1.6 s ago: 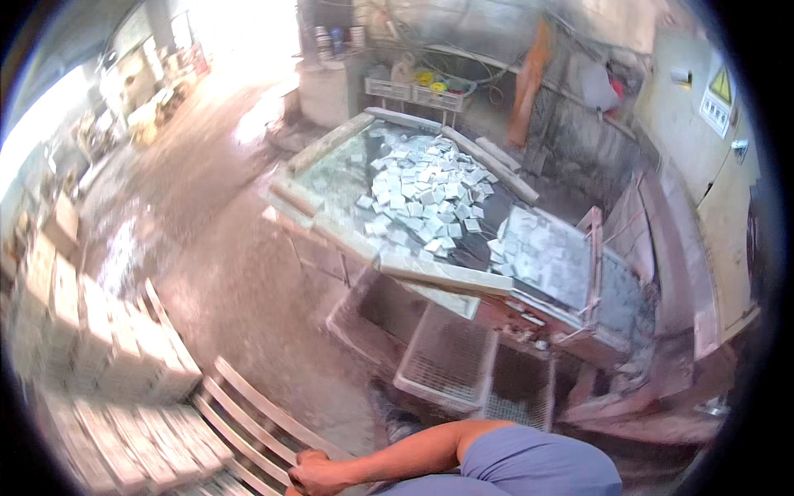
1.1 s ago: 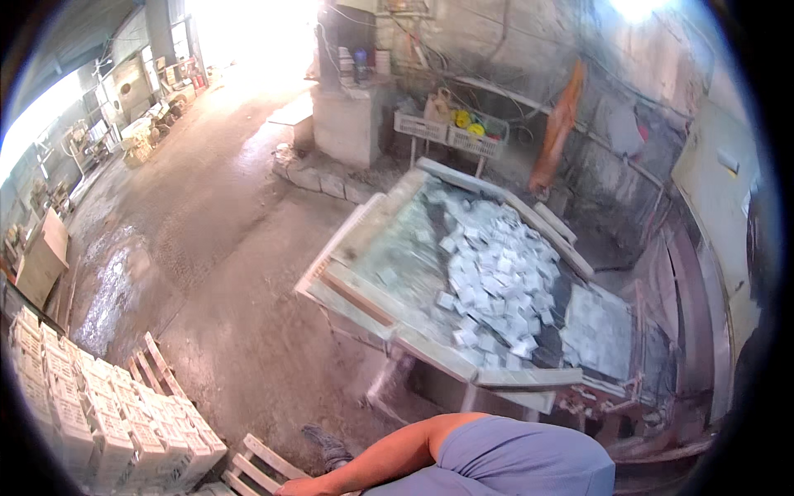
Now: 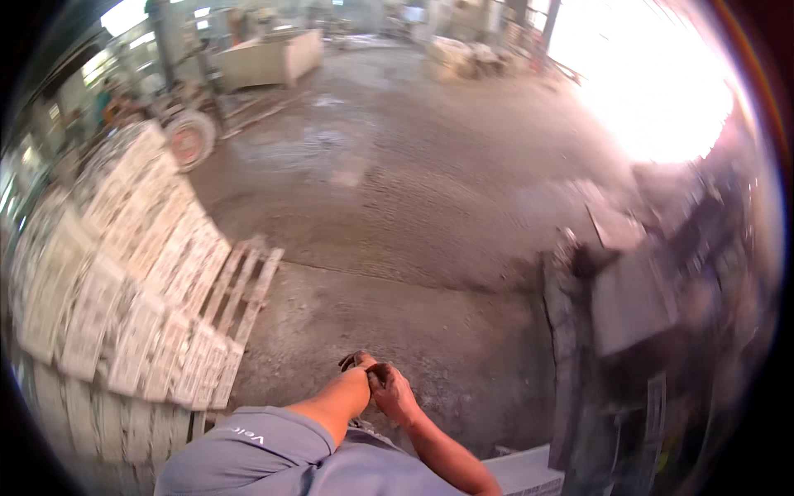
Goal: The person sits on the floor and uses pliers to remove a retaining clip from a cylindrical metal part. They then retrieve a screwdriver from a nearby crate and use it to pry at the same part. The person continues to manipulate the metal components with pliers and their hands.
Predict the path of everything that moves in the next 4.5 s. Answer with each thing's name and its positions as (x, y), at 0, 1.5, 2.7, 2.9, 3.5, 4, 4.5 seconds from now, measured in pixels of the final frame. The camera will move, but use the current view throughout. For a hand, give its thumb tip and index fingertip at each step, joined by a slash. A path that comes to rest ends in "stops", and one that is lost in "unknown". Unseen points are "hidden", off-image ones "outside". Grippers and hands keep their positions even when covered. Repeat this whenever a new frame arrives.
beige plastic bag: (674, 398) (674, 398) (675, 408) (667, 408) (656, 410) (676, 405) (677, 405)
left hand: (388, 392)/(382, 391) (610, 381)/(608, 379) (670, 396)/(674, 394) (672, 388)/(676, 389) (674, 385)/(678, 388) (679, 390)/(683, 390) (689, 397)/(688, 398)
right hand: (365, 375)/(366, 366) (635, 410)/(629, 417) (672, 409)/(673, 409) (661, 407)/(658, 409) (642, 409)/(639, 410) (669, 407)/(670, 406) (690, 403)/(691, 402)

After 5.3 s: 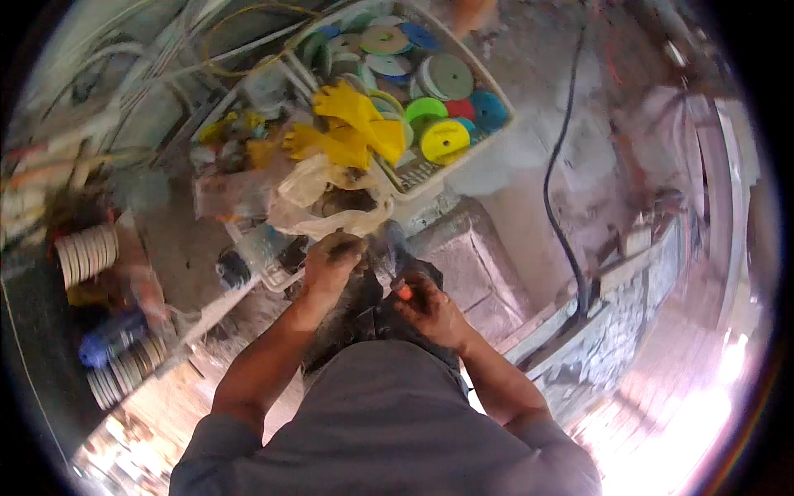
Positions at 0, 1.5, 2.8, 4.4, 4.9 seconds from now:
orange-handled screwdriver: (402, 289) (416, 464) (526, 462) (684, 322) (690, 287)
short tapered metal punch: (347, 248) (442, 449) hidden hidden hidden
left hand: (357, 248)/(360, 246) (442, 460)/(438, 459) (592, 431)/(592, 427) (623, 366)/(618, 368) (675, 315)/(674, 314)
right hand: (400, 304)/(401, 278) (404, 471)/(413, 466) (527, 461)/(520, 462) (684, 325)/(682, 324) (692, 290)/(690, 286)

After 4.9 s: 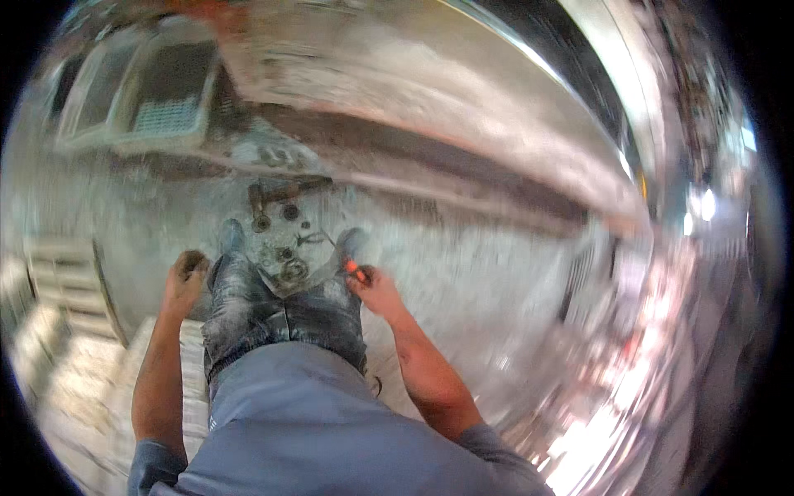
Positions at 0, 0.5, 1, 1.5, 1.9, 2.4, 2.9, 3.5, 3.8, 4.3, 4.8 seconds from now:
orange-handled screwdriver: (351, 267) (398, 242) (328, 222) (306, 233) (304, 238) (298, 242) (297, 241) (298, 243) (301, 242) (295, 246) (287, 250)
short tapered metal punch: hidden (291, 372) (281, 284) stops
left hand: (199, 269)/(200, 262) (296, 362)/(291, 363) (298, 272)/(287, 270) (293, 247)/(276, 244) (297, 252)/(281, 256) (298, 251)/(280, 257) (299, 250)/(281, 256) (300, 251)/(280, 257) (300, 252)/(279, 257) (294, 250)/(277, 260) (290, 253)/(273, 261)
right hand: (351, 276)/(359, 271) (404, 253)/(410, 246) (337, 228)/(338, 216) (313, 236)/(309, 226) (309, 239)/(306, 231) (303, 243)/(300, 237) (301, 242)/(298, 239) (307, 244)/(299, 239) (311, 243)/(301, 238) (302, 246)/(297, 242) (292, 248)/(292, 246)

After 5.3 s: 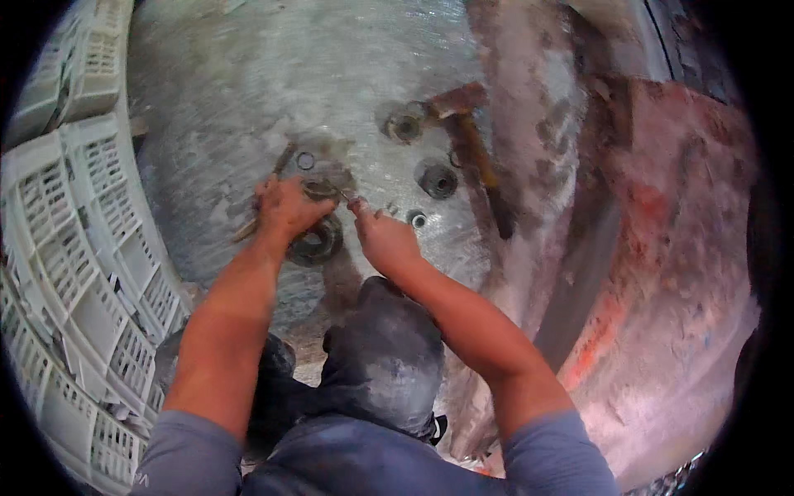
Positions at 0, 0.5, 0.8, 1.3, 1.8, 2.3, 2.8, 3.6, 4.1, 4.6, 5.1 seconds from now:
orange-handled screwdriver: (352, 203) (357, 204) (379, 224) (364, 223) (358, 232) (357, 222) (375, 226) (369, 220) (361, 221) (364, 234) (360, 240)
cylindrical metal part: (319, 191) (317, 198) (310, 194) (318, 196) (321, 196) (319, 199) (342, 196) stops
left hand: (331, 210)/(302, 186) (323, 216)/(293, 177) (320, 220)/(301, 180) (327, 219)/(304, 177) (319, 221)/(313, 178) (326, 222)/(309, 179) (346, 216)/(332, 175) (343, 218)/(330, 176) (344, 219)/(333, 181) (338, 218)/(330, 181) (329, 215)/(336, 178)
right hand: (369, 230)/(367, 214) (360, 220)/(365, 206) (383, 246)/(392, 224) (375, 244)/(378, 222) (374, 249)/(365, 233) (377, 234)/(366, 223) (390, 244)/(386, 231) (384, 235)/(378, 224) (379, 233)/(379, 229) (380, 257)/(378, 231) (365, 262)/(370, 239)

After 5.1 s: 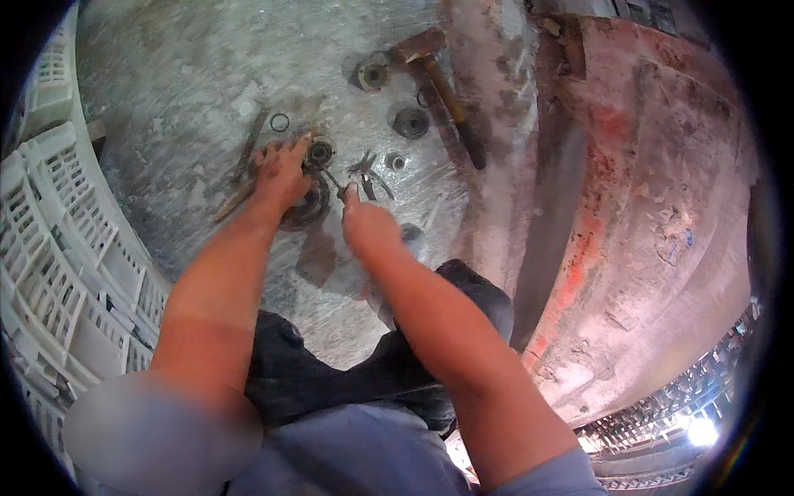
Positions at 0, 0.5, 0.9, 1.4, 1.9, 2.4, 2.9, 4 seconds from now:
orange-handled screwdriver: (342, 192) (371, 173) (355, 174) (354, 163) (350, 155) (341, 192) stops
right hand: (353, 212)/(352, 190) (370, 182)/(372, 179) (359, 182)/(363, 177) (360, 170)/(365, 166) (361, 160)/(364, 156) (356, 212)/(357, 198) (348, 209)/(349, 190) (339, 202)/(347, 195)

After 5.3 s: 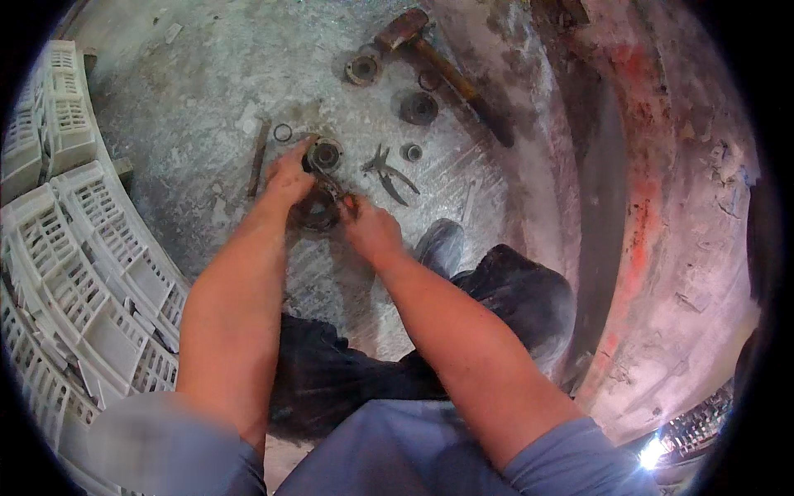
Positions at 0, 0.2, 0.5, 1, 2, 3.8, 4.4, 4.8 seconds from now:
left hand: (315, 173)/(313, 136) (316, 176)/(312, 139) (318, 175)/(312, 136) (317, 177)/(313, 138) (318, 176)/(313, 138) (333, 178)/(315, 138) stops

